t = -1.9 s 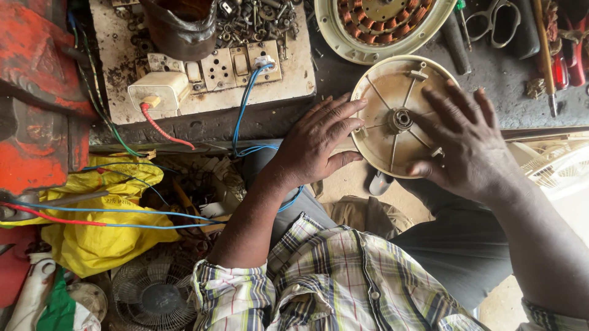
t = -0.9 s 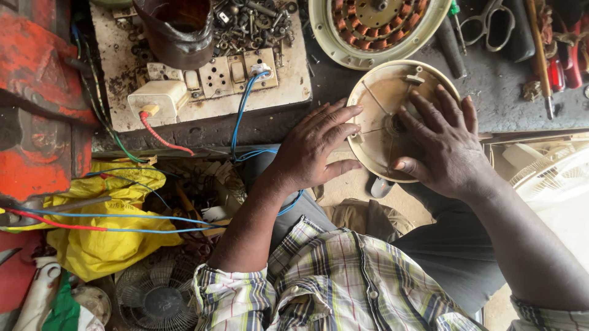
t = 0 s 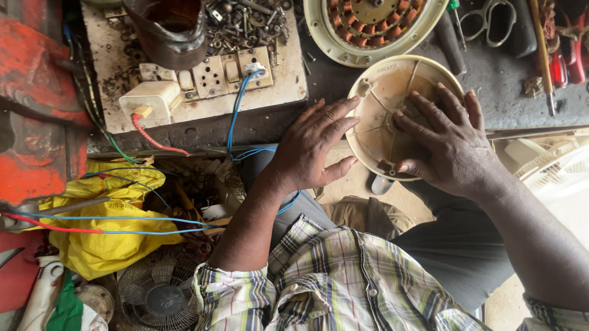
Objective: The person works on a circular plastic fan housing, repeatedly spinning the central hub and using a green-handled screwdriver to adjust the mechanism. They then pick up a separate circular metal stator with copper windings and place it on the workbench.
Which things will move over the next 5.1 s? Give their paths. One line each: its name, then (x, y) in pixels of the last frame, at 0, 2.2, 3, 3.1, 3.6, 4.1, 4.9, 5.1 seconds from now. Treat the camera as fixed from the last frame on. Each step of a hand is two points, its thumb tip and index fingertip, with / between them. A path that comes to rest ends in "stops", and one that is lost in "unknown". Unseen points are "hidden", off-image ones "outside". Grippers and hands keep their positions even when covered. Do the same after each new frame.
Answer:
cream round fan cover with ribbed interior: (404, 117) (411, 119) (409, 122) (409, 122) (410, 124) (408, 121) (421, 109) (421, 109)
green-handled screwdriver: hidden hidden (459, 110) (455, 111) (455, 110) (443, 132) (450, 201) (472, 192)
left hand: (354, 160)/(356, 118) (362, 166)/(357, 124) (363, 170)/(354, 131) (363, 170)/(354, 131) (363, 171)/(355, 133) (380, 190)/(374, 155) (411, 190)/(421, 175) (444, 174)/(449, 169)

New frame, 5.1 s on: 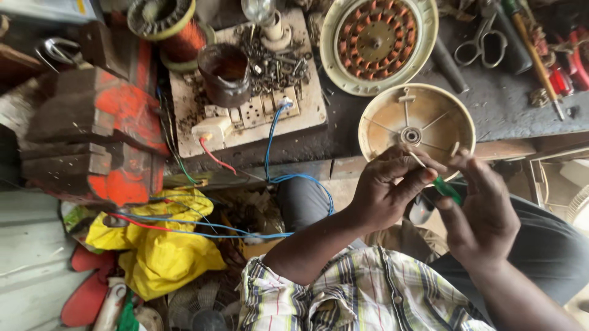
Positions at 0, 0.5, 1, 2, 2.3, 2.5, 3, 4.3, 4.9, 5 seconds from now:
cream round fan cover with ribbed interior: (416, 132) (416, 132) (416, 132) (416, 132) (416, 132) (416, 132) (402, 134) (396, 143) stops
green-handled screwdriver: (442, 185) hidden hidden hidden hidden hidden (439, 55) stops
left hand: (431, 178)/(437, 174) (483, 163)/(482, 152) (489, 160)/(499, 149) (505, 135)/(513, 135) (503, 61)/(501, 63) (494, 29)/(492, 26) (339, 149)/(356, 146) (355, 180)/(354, 153) stops
right hand: (443, 200)/(470, 164) (488, 194)/(498, 154) (568, 210)/(556, 180) (586, 198)/(576, 170) (570, 202)/(565, 171) (515, 201)/(520, 165) (450, 202)/(456, 164) (371, 206)/(393, 139) (389, 197)/(399, 134) (385, 193)/(392, 133)

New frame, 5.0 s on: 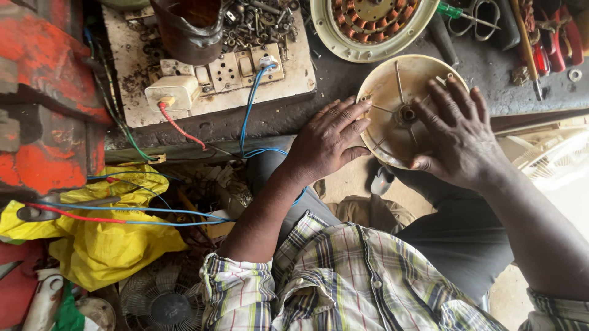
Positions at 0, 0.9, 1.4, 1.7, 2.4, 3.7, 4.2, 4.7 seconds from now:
left hand: (368, 155)/(366, 119) (369, 157)/(366, 120) (373, 159)/(367, 120) (365, 145)/(365, 110) (373, 157)/(365, 106) stops
right hand: (405, 166)/(414, 98) (405, 170)/(410, 109) (406, 160)/(408, 102) (410, 166)/(406, 113) (413, 167)/(407, 116) (426, 177)/(420, 118) (419, 179)/(419, 112) (406, 182)/(409, 116)

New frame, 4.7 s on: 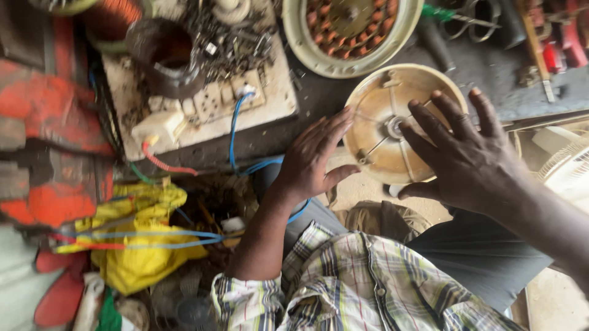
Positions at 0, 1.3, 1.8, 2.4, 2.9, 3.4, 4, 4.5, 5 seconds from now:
cream round fan cover with ribbed interior: (405, 124) hidden (556, 188) (546, 191) (528, 186) (529, 186) (485, 197) (462, 200) (505, 162)
copper-wound stator in round cream housing: (352, 16) hidden (355, 17) (436, 59) (443, 56) (427, 57) (425, 65) (449, 69) (449, 69)
right hand: (393, 197)/(395, 129) (519, 202)/(525, 194) (520, 216)/(531, 209) (520, 227)/(532, 220) (517, 227)/(531, 221) (517, 228)/(532, 222) (518, 233)/(536, 227) (521, 221)/(515, 213) (550, 177)/(535, 128)

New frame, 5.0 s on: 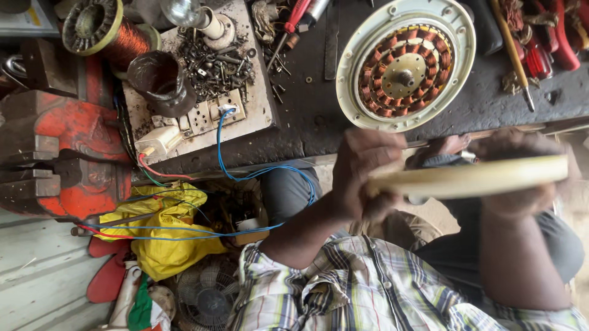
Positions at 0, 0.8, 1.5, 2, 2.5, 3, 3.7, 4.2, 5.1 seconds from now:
cream round fan cover with ribbed interior: (469, 177) (418, 68) (415, 74) (417, 76) (419, 76) (420, 77) (415, 76) (410, 72) (416, 71)
left hand: (401, 201)/(400, 157) (373, 55)/(364, 33) (375, 53)/(363, 32) (379, 53)/(368, 25) (378, 53)/(369, 28) (376, 57)/(367, 33) (373, 62)/(360, 28) (367, 71)/(348, 39) (364, 56)/(363, 22)
right hand: (536, 192)/(523, 139) (471, 53)/(474, 36) (464, 62)/(481, 39) (474, 57)/(494, 34) (474, 61)/(489, 36) (489, 59)/(488, 39) (481, 65)/(503, 34) (475, 73)/(507, 37) (486, 55)/(506, 30)

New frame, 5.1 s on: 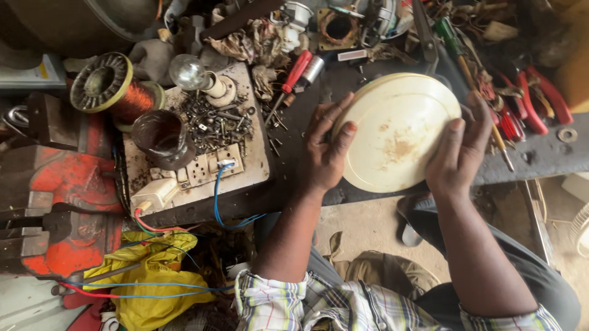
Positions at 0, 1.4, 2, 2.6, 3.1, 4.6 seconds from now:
cream round fan cover with ribbed interior: (399, 134) (393, 142) (420, 193) (406, 261) (395, 277) (390, 268)
copper-wound stator in round cream housing: hidden hidden (416, 169) (401, 215) (392, 218) (388, 211)
left hand: (352, 124)/(351, 95) (351, 131)/(348, 103) (362, 210)/(363, 181) (341, 257)/(354, 213) (361, 290)/(349, 221) (338, 274)/(343, 228)
right hand: (458, 121)/(473, 101) (454, 126)/(463, 105) (514, 179)/(487, 144) (519, 226)/(476, 191) (489, 231)/(460, 186) (467, 249)/(468, 199)

